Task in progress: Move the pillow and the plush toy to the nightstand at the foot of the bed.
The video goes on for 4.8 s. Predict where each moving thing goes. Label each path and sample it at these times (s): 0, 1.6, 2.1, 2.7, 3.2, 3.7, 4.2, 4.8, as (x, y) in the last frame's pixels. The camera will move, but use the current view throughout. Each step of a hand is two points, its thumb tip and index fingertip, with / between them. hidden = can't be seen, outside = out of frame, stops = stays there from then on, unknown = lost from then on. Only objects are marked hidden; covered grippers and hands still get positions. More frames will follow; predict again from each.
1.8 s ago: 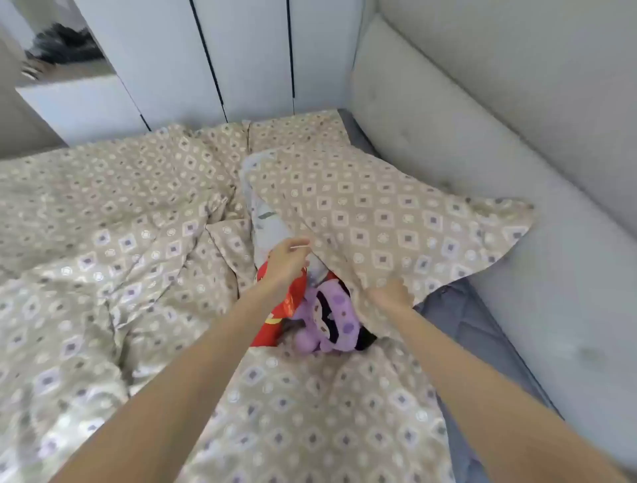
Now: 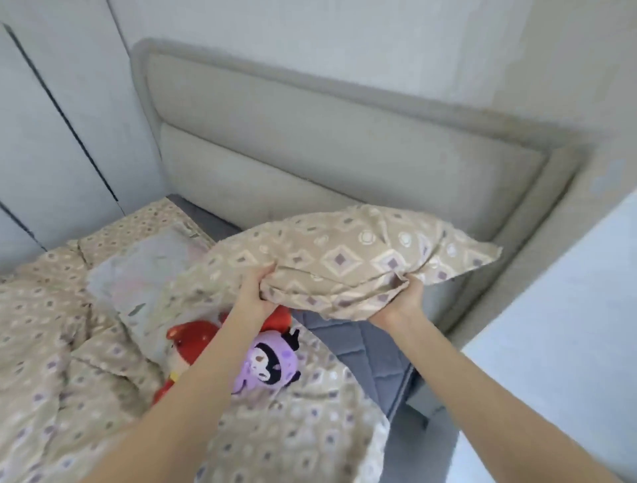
beige diamond-patterned pillow: (333, 259) outside outside outside outside outside outside outside
left hand: (285, 274)/(285, 262) outside outside outside/(534, 474) outside/(523, 458) (471, 452)/(435, 443) (503, 458)/(484, 430) (491, 387)/(483, 367)
right hand: (392, 270)/(367, 257) outside outside outside outside (552, 462)/(548, 437) (591, 473)/(571, 446) (578, 384)/(556, 363)

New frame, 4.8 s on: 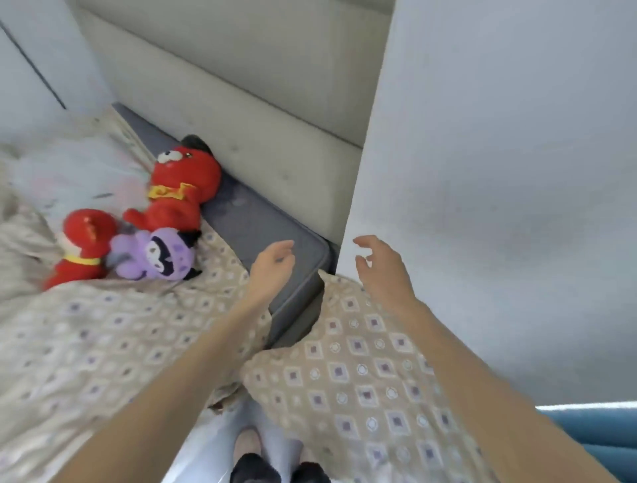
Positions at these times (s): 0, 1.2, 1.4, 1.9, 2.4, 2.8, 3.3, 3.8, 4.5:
pale blue floral pillow: (75, 179) (75, 179) (75, 179) (75, 179) (81, 182) (68, 174) (8, 148) (22, 185) (86, 274)
small red plush dog with cream face: (82, 251) (82, 251) (82, 251) (90, 252) (100, 262) (98, 259) (96, 252) stops
left hand: (288, 255)/(292, 241) outside outside/(2, 176) (83, 206)/(72, 202) (89, 211)/(81, 209) (76, 208)/(73, 209) outside outside outside/(2, 302)
right hand: (361, 254)/(354, 238) (84, 177)/(83, 170) (90, 170)/(90, 167) (117, 198)/(115, 194) (120, 204)/(112, 197) (86, 162)/(83, 159) outside outside (109, 264)/(106, 266)

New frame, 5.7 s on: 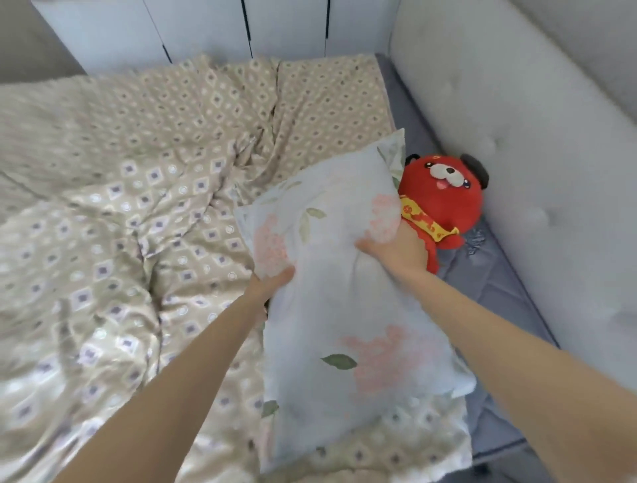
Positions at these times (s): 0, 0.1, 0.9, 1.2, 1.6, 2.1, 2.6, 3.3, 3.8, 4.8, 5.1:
pale blue floral pillow: (338, 289) (344, 287) (510, 421) outside outside outside outside outside stops
right hand: (355, 239)/(383, 220) (358, 241)/(387, 218) outside unknown

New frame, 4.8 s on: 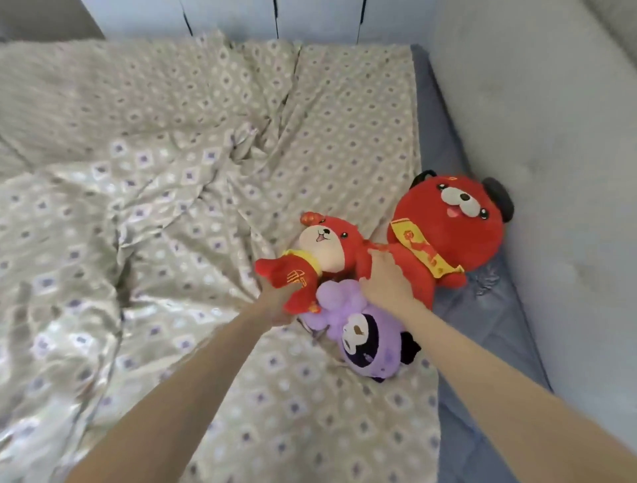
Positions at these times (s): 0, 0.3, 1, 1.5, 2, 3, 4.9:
large red plush dog with dark ears: (430, 247) (431, 246) (437, 247) (506, 354) outside hidden hidden
small red plush dog with cream face: (307, 261) (306, 263) (310, 238) (315, 255) outside outside hidden
left hand: (304, 290)/(294, 287) (315, 281)/(284, 285) (316, 259)/(280, 256) (294, 348)/(253, 309) outside unknown
right hand: (366, 276)/(369, 250) (358, 267)/(373, 248) (451, 228)/(450, 209) (566, 365)/(577, 289) unknown

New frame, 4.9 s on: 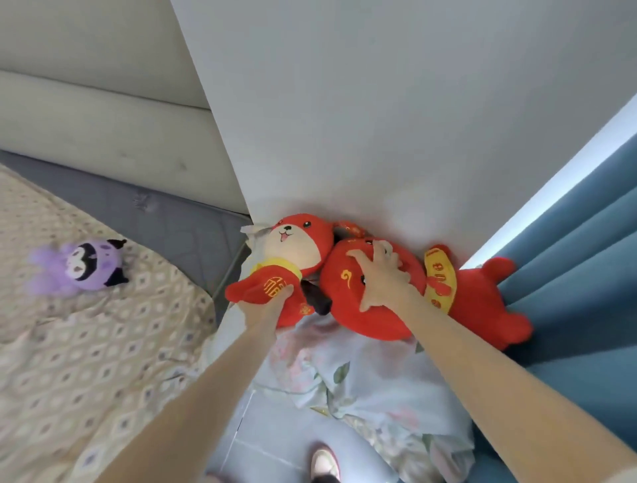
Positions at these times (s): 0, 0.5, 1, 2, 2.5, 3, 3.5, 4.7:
large red plush dog with dark ears: (423, 291) (410, 294) (413, 295) (391, 301) stops
purple and black plush toy: (80, 266) (80, 266) (80, 266) (80, 266) (80, 266) (72, 263) (41, 235) (111, 234)
right hand: (362, 312)/(351, 251) (346, 309)/(336, 266) (344, 285)/(342, 263) (56, 279)/(54, 281) (83, 266)/(99, 266) (98, 272)/(104, 272) (75, 229)/(67, 228) (215, 146)/(226, 153)

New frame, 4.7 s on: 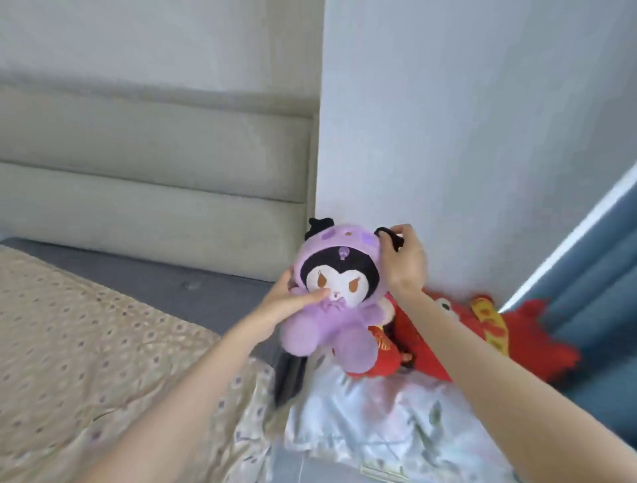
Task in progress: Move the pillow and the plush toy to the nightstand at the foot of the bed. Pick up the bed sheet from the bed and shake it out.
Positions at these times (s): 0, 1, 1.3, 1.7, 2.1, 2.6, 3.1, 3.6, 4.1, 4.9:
purple and black plush toy: (336, 294) (521, 316) (521, 321) (539, 316) (547, 309) hidden hidden hidden hidden hidden
beige diamond-patterned bed sheet: (90, 368) (90, 368) (90, 368) (90, 368) (90, 368) (90, 368) (90, 368) (90, 368) (90, 368) outside
left hand: (330, 292)/(317, 272) (491, 317)/(479, 309) (493, 321)/(469, 306) (467, 286)/(466, 277) (370, 291)/(368, 277) (189, 397)/(183, 383) (82, 479)/(82, 459) outside outside outside
right hand: (385, 230)/(387, 234) (528, 319)/(517, 294) (526, 322)/(516, 302) (514, 281)/(501, 267) (428, 268)/(414, 257) (268, 334)/(258, 330) (182, 386)/(172, 393) outside outside outside

